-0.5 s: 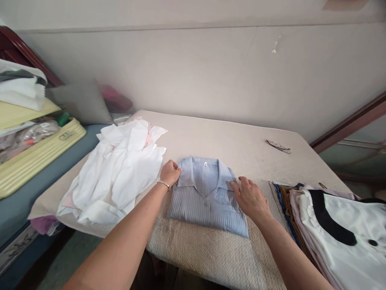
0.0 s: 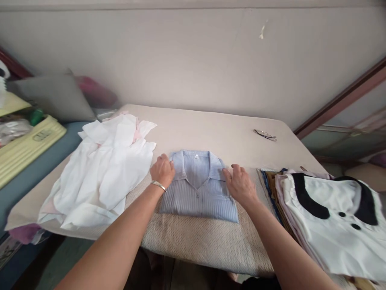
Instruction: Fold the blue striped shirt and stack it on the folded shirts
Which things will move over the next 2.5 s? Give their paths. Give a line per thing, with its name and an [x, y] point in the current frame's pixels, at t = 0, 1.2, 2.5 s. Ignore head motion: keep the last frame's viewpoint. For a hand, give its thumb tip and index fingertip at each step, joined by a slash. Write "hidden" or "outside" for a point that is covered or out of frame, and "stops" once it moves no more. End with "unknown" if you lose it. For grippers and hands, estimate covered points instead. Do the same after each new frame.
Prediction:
blue striped shirt: [197, 187] [194, 186] [335, 213]
left hand: [171, 163]/[167, 161] [185, 175]/[181, 171] [317, 225]/[294, 196]
right hand: [224, 171]/[230, 169] [223, 182]/[221, 182] outside

